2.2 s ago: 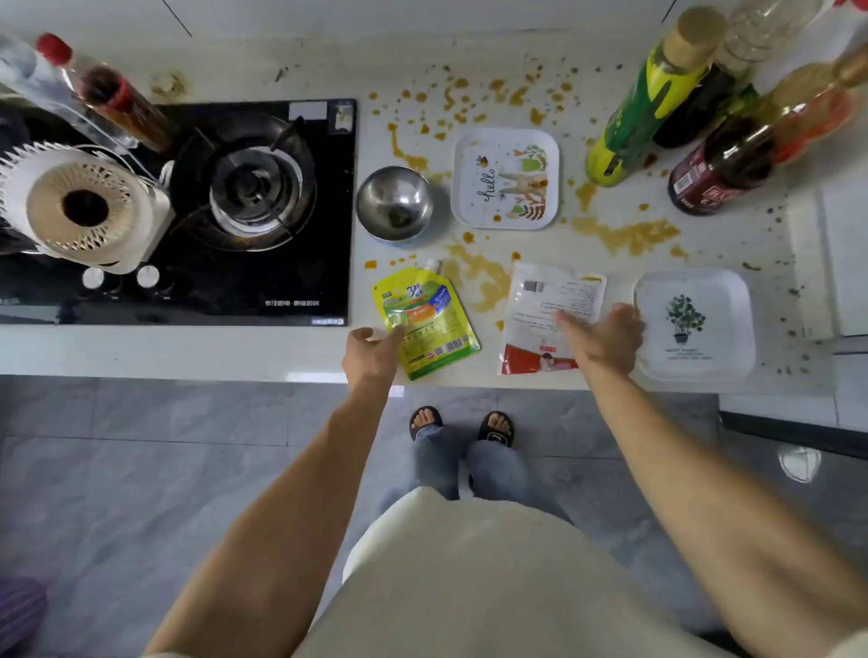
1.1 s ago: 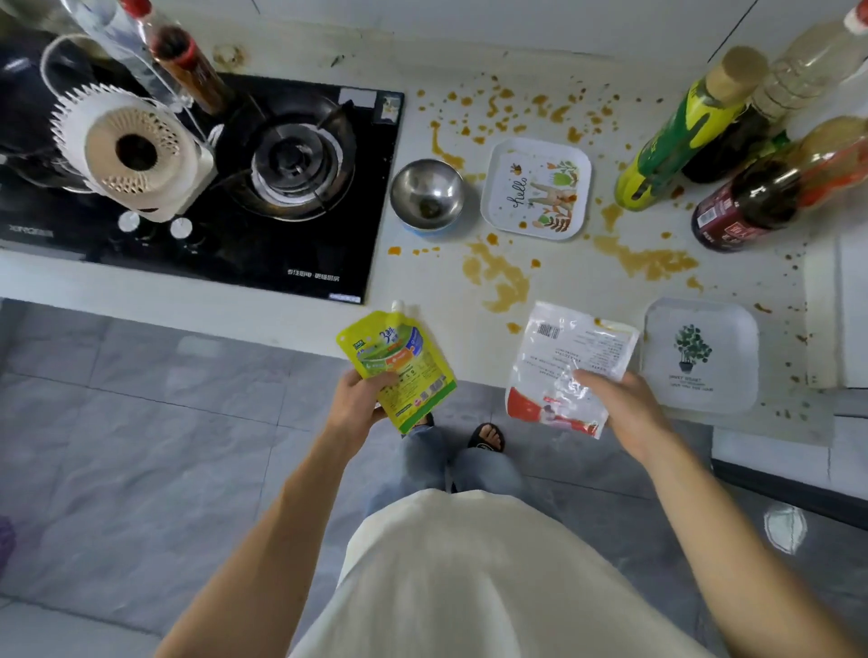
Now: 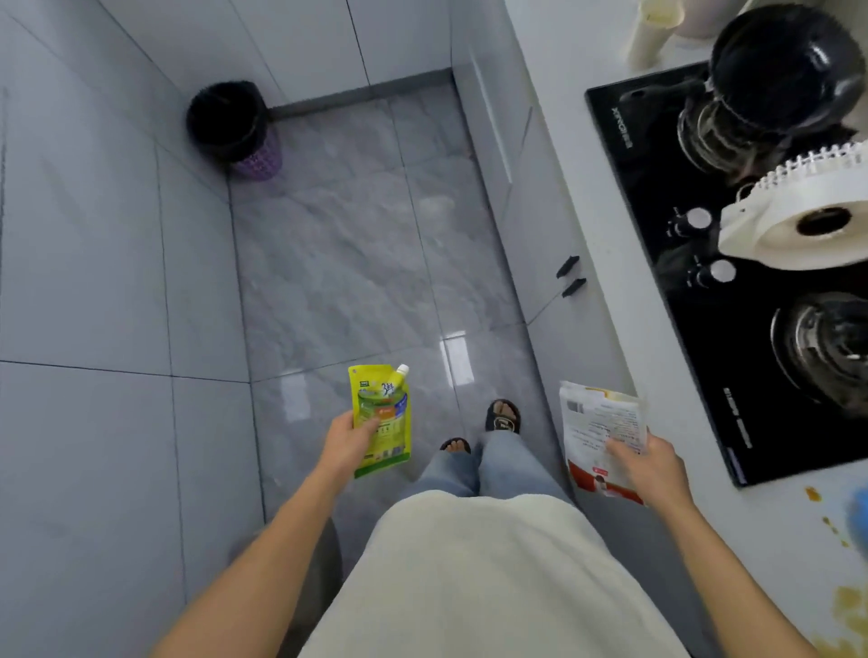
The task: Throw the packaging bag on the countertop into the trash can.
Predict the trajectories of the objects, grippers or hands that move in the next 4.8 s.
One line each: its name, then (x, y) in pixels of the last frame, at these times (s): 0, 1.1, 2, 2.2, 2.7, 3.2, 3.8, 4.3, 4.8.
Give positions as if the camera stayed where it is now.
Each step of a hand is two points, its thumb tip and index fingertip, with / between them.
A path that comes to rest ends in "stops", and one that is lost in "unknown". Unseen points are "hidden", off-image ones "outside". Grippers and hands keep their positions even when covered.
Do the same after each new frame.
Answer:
yellow-green spouted pouch: (381, 418) (265, 319) (186, 192) (174, 197) (134, 127) (178, 117) (233, 150) (239, 137) (239, 137)
white and red packaging bag: (602, 441) (409, 180) (299, 62) (267, 46) (269, 51) (234, 74) (254, 131) stops
left hand: (376, 423)/(382, 422) (242, 299)/(248, 303) (158, 159)/(157, 152) (141, 158)/(150, 165) (93, 81)/(101, 92) (148, 82)/(152, 80) (215, 125)/(221, 128) (189, 115)/(196, 117) (128, 78)/(137, 80)
right hand: (610, 442)/(616, 438) (390, 156)/(397, 158) (270, 22)/(282, 28) (236, 5)/(247, 11) (235, 13)/(250, 20) (210, 45)/(214, 48) (239, 108)/(244, 114) (236, 80)/(237, 87) (221, 17)/(218, 22)

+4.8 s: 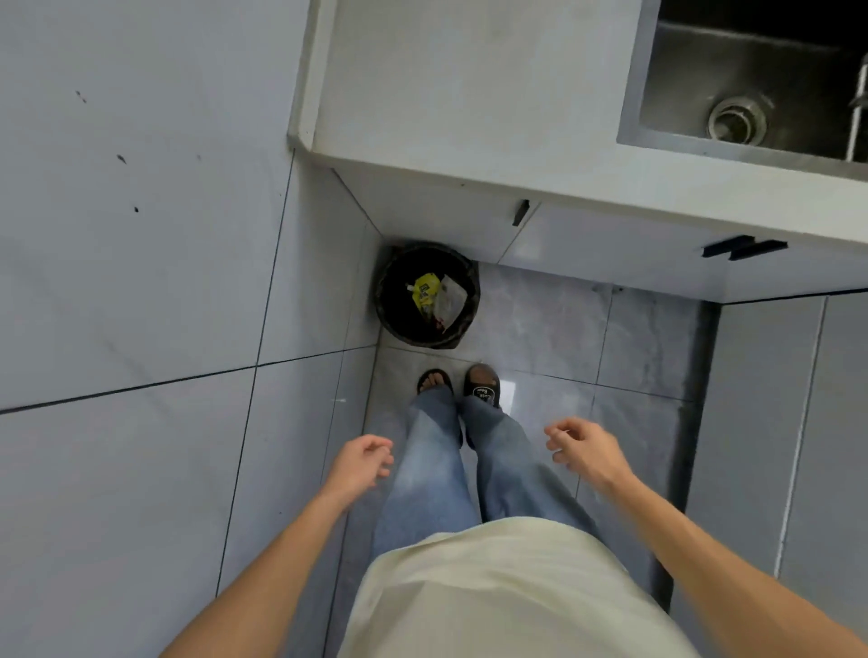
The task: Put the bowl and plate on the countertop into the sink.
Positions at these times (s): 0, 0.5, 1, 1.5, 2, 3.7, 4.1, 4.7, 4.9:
left hand: (381, 450)/(391, 449) (349, 447)/(358, 451) (489, 472)/(488, 471) (566, 623)/(559, 621) outside outside outside outside outside
right hand: (553, 430)/(546, 436) (589, 507)/(579, 511) outside outside outside outside outside outside outside

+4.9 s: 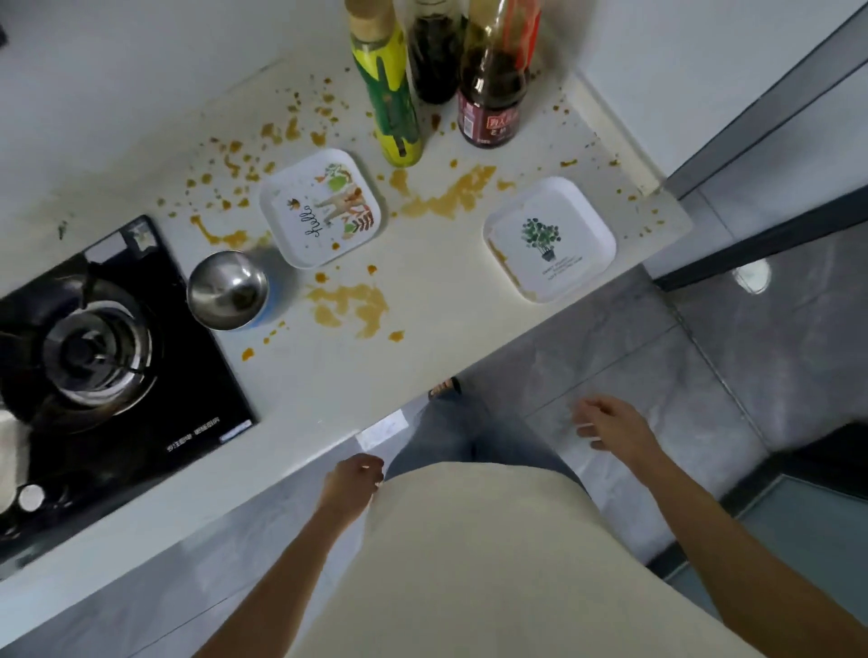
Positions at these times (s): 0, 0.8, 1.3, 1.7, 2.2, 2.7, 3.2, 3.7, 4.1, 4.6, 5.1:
square "hello" plate: (320, 208) (318, 206) (321, 213) (334, 214) (448, 274) (460, 281) (479, 281) (494, 290) (497, 303) (443, 337) (349, 476)
square plate with potted plant print: (549, 239) (545, 241) (544, 244) (534, 250) (520, 259) hidden hidden hidden hidden hidden hidden
small steel bowl: (228, 290) (228, 290) (228, 290) (228, 290) (228, 290) (228, 290) (228, 290) (230, 288) (273, 335) (349, 497) outside
left hand: (369, 475)/(385, 482) (301, 225)/(277, 224) (291, 246)/(269, 242) (288, 247)/(281, 242) (383, 288)/(393, 283) (398, 292)/(400, 279) (227, 324)/(237, 333) (237, 314)/(237, 315) (273, 359)/(274, 351) (356, 520)/(358, 513) outside
right hand: (581, 405)/(575, 410) (578, 211)/(590, 207) (585, 202)/(593, 216) (582, 217)/(582, 243) (533, 223)/(521, 257) (492, 254)/(488, 255) (511, 250)/(498, 252) (527, 260)/(515, 259) (529, 274)/(518, 279) (451, 298)/(451, 310) (321, 461)/(326, 462)

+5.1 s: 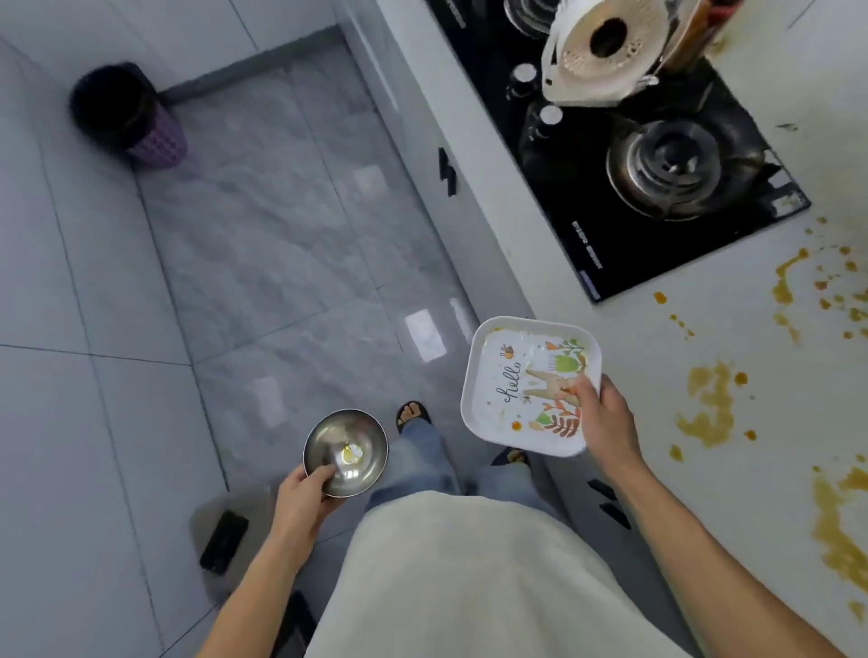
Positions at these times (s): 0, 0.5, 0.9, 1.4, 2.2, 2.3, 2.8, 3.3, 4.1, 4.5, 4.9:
square "hello" plate: (532, 385) (464, 315) (403, 203) (287, 96) outside outside outside outside outside outside outside
small steel bowl: (346, 453) (280, 344) (221, 282) (174, 231) (102, 27) (97, 27) outside outside outside outside outside
left hand: (333, 472)/(339, 467) (271, 365)/(276, 364) (218, 305)/(223, 303) (169, 250)/(176, 251) (97, 47)/(103, 50) (91, 46)/(100, 53) (52, 13)/(57, 12) outside outside outside outside
right hand: (581, 378)/(569, 377) (501, 302)/(495, 306) (432, 179)/(428, 188) (308, 64)/(307, 76) outside outside outside outside outside outside outside

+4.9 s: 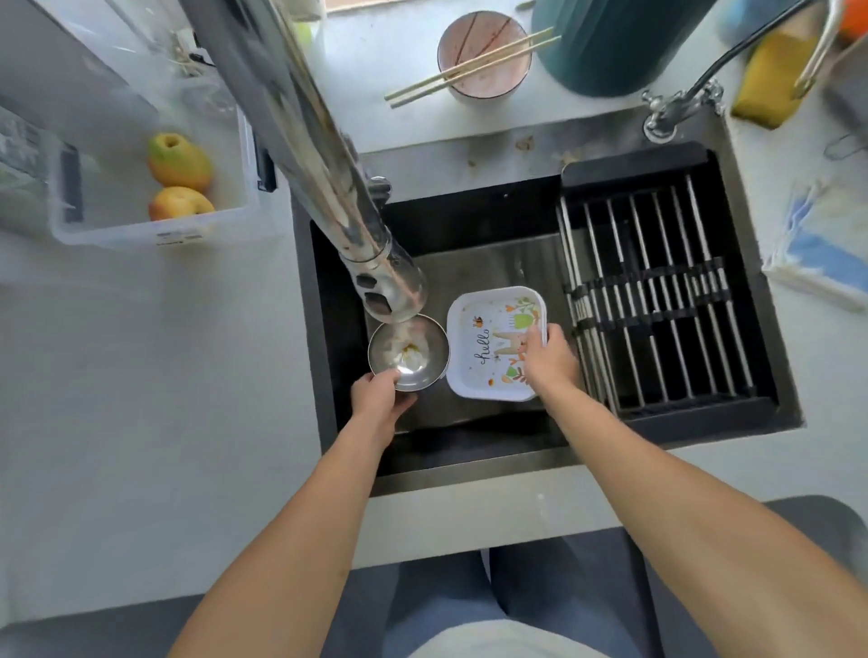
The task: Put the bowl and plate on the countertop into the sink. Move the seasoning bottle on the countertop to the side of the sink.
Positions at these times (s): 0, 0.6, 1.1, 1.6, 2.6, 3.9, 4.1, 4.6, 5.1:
left hand: (400, 377)/(397, 370) (406, 364)/(401, 361) (402, 399)/(401, 390) (426, 502)/(434, 513) outside outside outside outside outside
right hand: (538, 326)/(531, 337) (531, 331)/(538, 337) (542, 367)/(537, 356) (642, 485)/(623, 482) outside outside outside outside outside

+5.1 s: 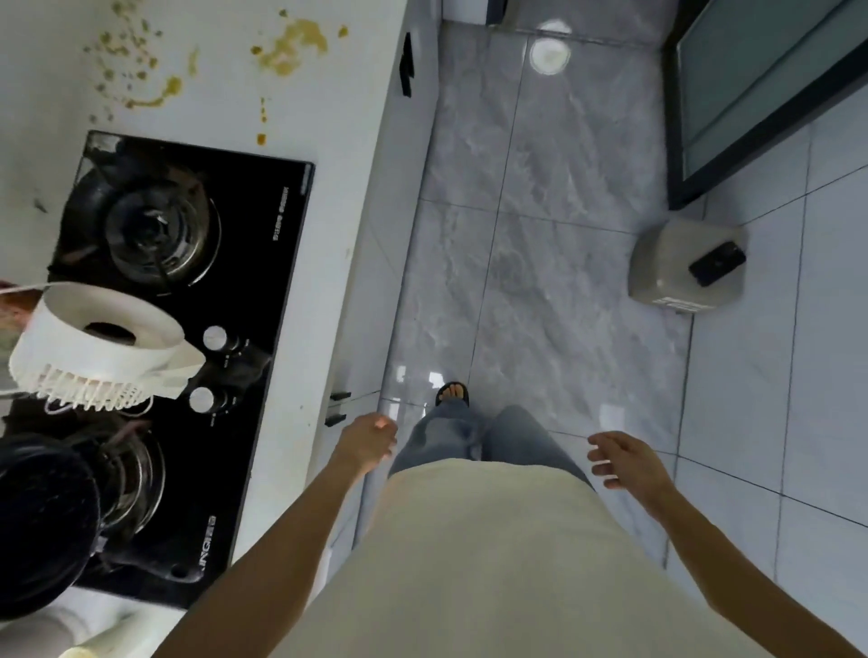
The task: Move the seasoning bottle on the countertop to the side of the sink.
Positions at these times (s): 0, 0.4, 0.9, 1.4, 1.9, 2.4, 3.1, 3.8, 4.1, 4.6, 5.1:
left hand: (388, 432)/(394, 436) (430, 297)/(434, 307) (417, 307)/(425, 312) (420, 163)/(425, 177) (438, 57)/(449, 62) (457, 114)/(465, 103) outside outside outside outside outside
right hand: (600, 443)/(591, 449) (638, 395)/(627, 401) (610, 182)/(602, 194) (607, 121)/(600, 135) (646, 51)/(639, 64) outside outside outside outside outside outside

